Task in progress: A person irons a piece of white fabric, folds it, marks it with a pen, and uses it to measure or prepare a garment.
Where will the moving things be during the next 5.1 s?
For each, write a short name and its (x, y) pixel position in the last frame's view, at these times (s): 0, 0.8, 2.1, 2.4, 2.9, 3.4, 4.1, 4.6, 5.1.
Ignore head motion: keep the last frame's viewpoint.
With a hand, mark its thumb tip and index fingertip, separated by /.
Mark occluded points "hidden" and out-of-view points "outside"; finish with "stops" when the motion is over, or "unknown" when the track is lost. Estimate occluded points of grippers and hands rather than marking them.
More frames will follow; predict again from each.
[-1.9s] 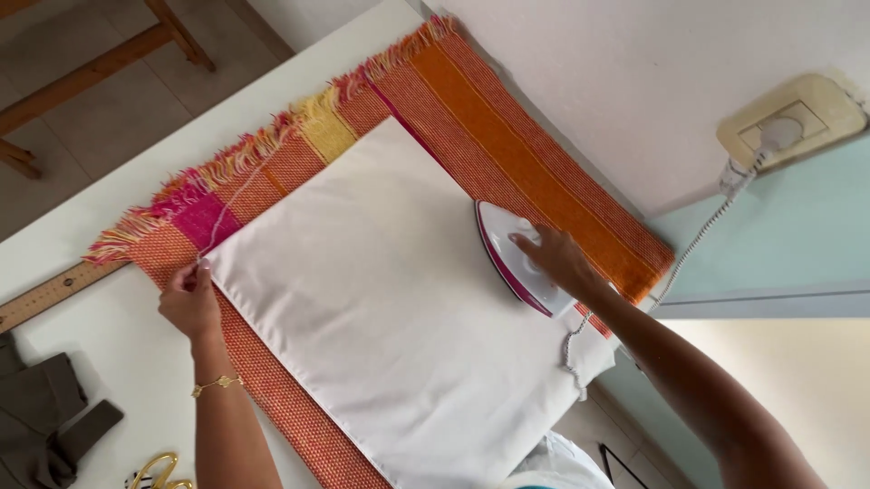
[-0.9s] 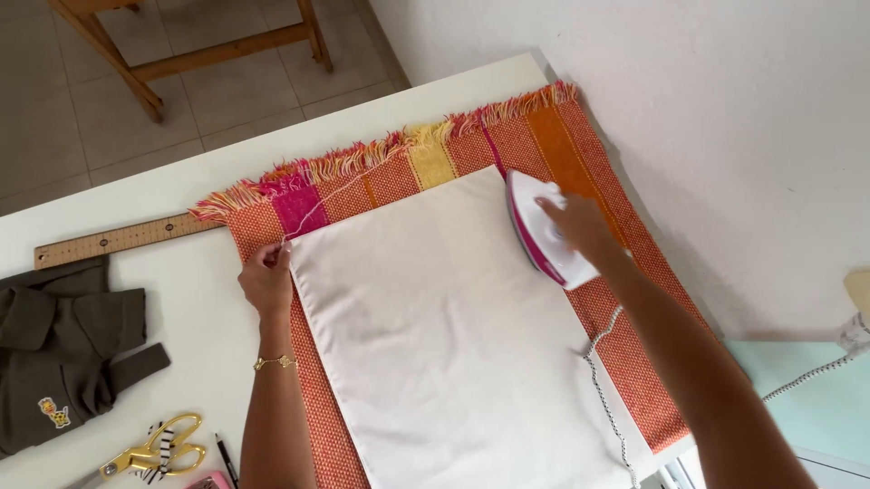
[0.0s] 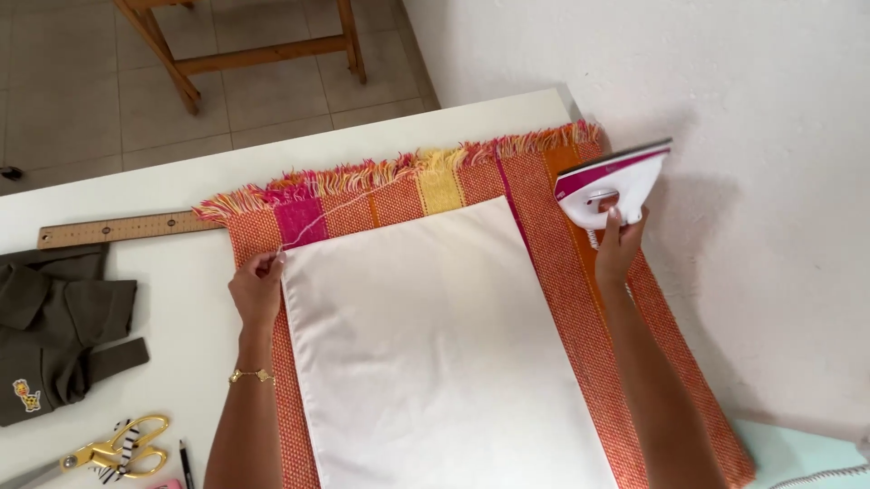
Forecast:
white and magenta iron: (612, 186) (602, 202) stops
white fabric piece: (435, 356) (434, 368) (375, 443) (395, 372) (419, 373) (433, 356) (421, 344) (417, 359) (427, 399)
left hand: (284, 260)/(278, 258) (286, 283)/(289, 281) outside outside outside outside outside outside outside
right hand: (614, 205)/(622, 198) (504, 223)/(513, 220) (697, 467)/(675, 438) (607, 441)/(595, 427) (607, 453)/(597, 455) (599, 459)/(597, 460) (598, 463)/(594, 459) (602, 477)/(598, 477) outside/(601, 485)

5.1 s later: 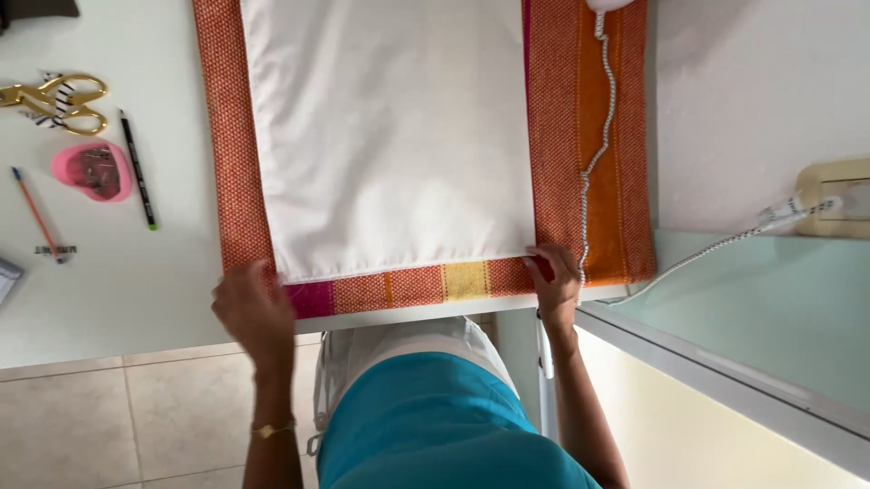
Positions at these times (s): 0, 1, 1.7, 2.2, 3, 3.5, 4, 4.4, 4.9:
white fabric piece: (394, 133) (372, 92) (347, 40) (365, 43) (353, 11) (369, 51) outside outside (334, 121)
left hand: (285, 279)/(272, 265) (264, 266)/(289, 252) (243, 187)/(250, 195) (258, 105)/(257, 104) (249, 80)/(243, 75) (175, 76)/(170, 56) (267, 194)/(294, 177) (120, 102)/(130, 90) outside
right hand: (528, 256)/(531, 248) (551, 240)/(541, 235) (536, 164)/(539, 146) (512, 80)/(511, 79) (422, 124)/(427, 113) (541, 100)/(535, 104) (505, 170)/(486, 151) (630, 83)/(625, 77) (629, 1)/(637, 21)

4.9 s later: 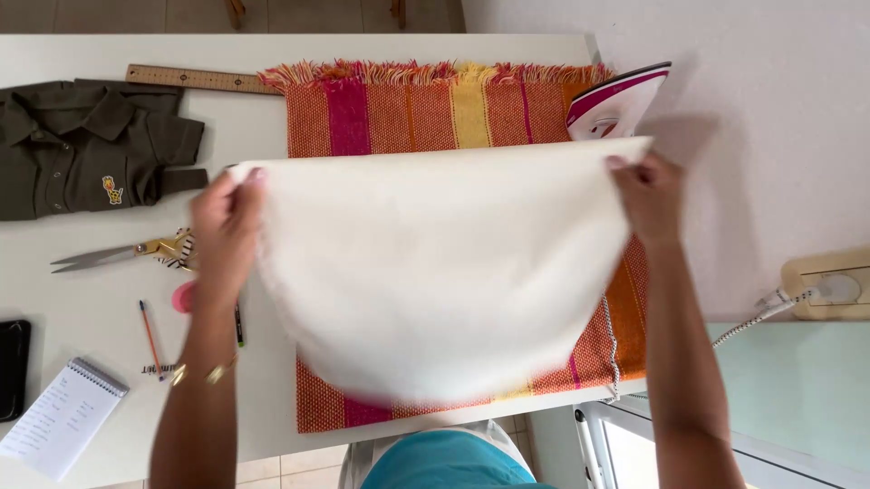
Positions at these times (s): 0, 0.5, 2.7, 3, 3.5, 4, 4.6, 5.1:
white fabric piece: (435, 265) (431, 264) (430, 196) stops
olive green child's romper: (92, 149) (92, 149) hidden (314, 220) (460, 281) (461, 270) (457, 268) (444, 291)
left hand: (257, 176)/(268, 196) (327, 185)/(316, 186) unknown
right hand: (612, 161)/(620, 173) (512, 174)/(529, 173) (547, 347)/(530, 357) (525, 298)/(516, 282) (525, 278)/(517, 270) (510, 285)/(519, 264) (510, 271)/(518, 248) (470, 227)/(456, 198)

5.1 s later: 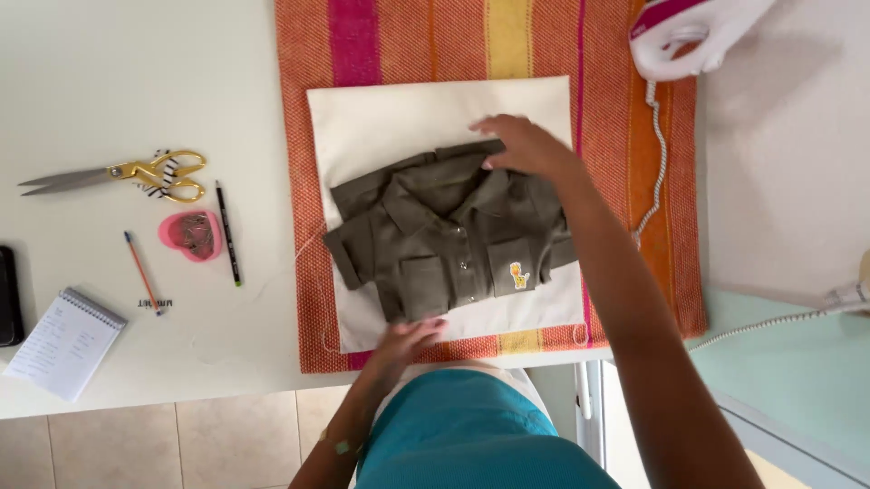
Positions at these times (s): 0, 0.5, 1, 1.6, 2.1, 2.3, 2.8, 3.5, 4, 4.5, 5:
olive green child's romper: (449, 238) (446, 233) (459, 236) (461, 280) (470, 289) (463, 250) (454, 239) (479, 201) (590, 58) outside (489, 33)
left hand: (427, 320)/(433, 320) (368, 266)/(310, 252) (356, 274)/(355, 254) (453, 390)/(463, 355) (434, 379)/(460, 358) (415, 331)/(418, 340) (413, 238)/(401, 231) (419, 209)/(396, 197) unknown
right hand: (485, 165)/(472, 127) (589, 215)/(611, 199) (595, 209)/(602, 205) (526, 345)/(521, 320) (596, 360)/(539, 343) (565, 295)/(554, 282) (575, 238)/(575, 221) (582, 216)/(567, 204) outside unknown

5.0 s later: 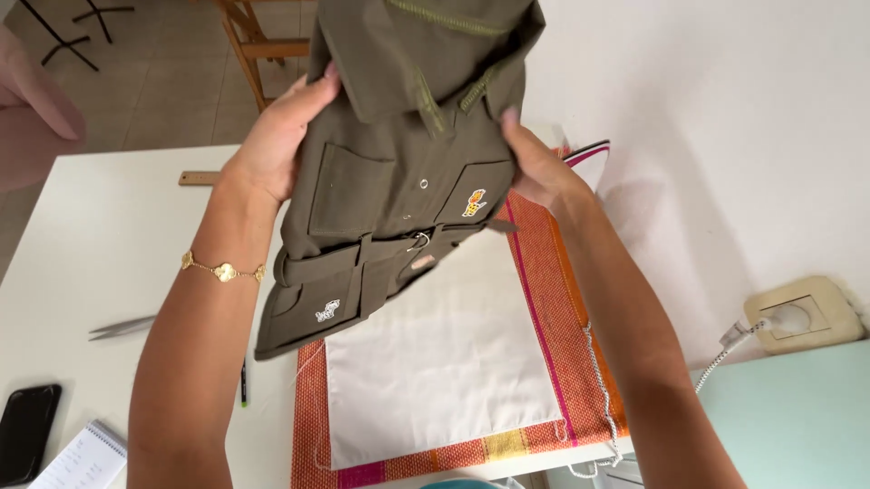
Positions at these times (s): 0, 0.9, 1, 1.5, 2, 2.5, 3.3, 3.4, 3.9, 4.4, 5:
olive green child's romper: (401, 177) (430, 375) (429, 363) (429, 362) (432, 361) (427, 357) (429, 344) (425, 347) (426, 355) (430, 359) (433, 355)
left hand: (334, 74)/(354, 66) (369, 430)/(402, 413) (368, 373)/(369, 365) (379, 363)/(347, 347) (376, 370)/(346, 355) (480, 388)/(508, 372) (505, 412)/(508, 414) (512, 411)/(510, 406) (513, 382)/(520, 362) (488, 418)/(483, 370) (378, 372)/(343, 347)
right hand: (508, 113)/(473, 116) (534, 429)/(525, 429) (498, 364)/(497, 366) (484, 343)/(508, 314) (496, 349)/(521, 328) (552, 391)/(556, 366) (509, 379)/(509, 397) (513, 391)/(511, 394) (509, 421)/(520, 407) (525, 418)/(518, 402) (499, 362)/(512, 349)

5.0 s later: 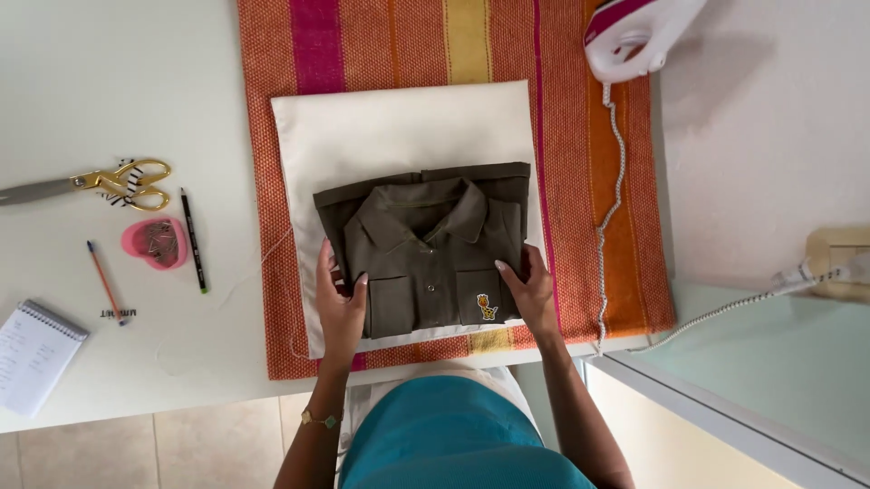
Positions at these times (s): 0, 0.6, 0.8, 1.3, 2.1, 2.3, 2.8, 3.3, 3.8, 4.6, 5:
white fabric piece: (404, 133) (400, 139) (400, 136) (400, 139) (405, 141) (405, 147) (406, 144) (406, 144) (407, 143) (412, 34) (410, 208)
olive green child's romper: (426, 251) (420, 249) (420, 249) (420, 249) (420, 249) (420, 249) (420, 249) (420, 249) (421, 251) (410, 118) (384, 92)
left hand: (360, 271)/(317, 239) (320, 308)/(306, 301) (317, 297)/(312, 330) (298, 304)/(297, 318) (294, 174)/(264, 160) (304, 168)/(281, 164) (288, 162)/(288, 173) (288, 164)/(288, 174) (312, 179)/(301, 194) (232, 141)/(186, 109) (331, 298)/(293, 247)
right hand: (499, 261)/(515, 246) (534, 282)/(540, 284) (535, 275)/(540, 291) (536, 284)/(540, 295) (523, 153)/(539, 147) (518, 150)/(529, 153) (528, 150)/(532, 152) (526, 149)/(532, 150) (518, 177)/(524, 166) (634, 53)/(643, 32) (538, 234)/(547, 211)

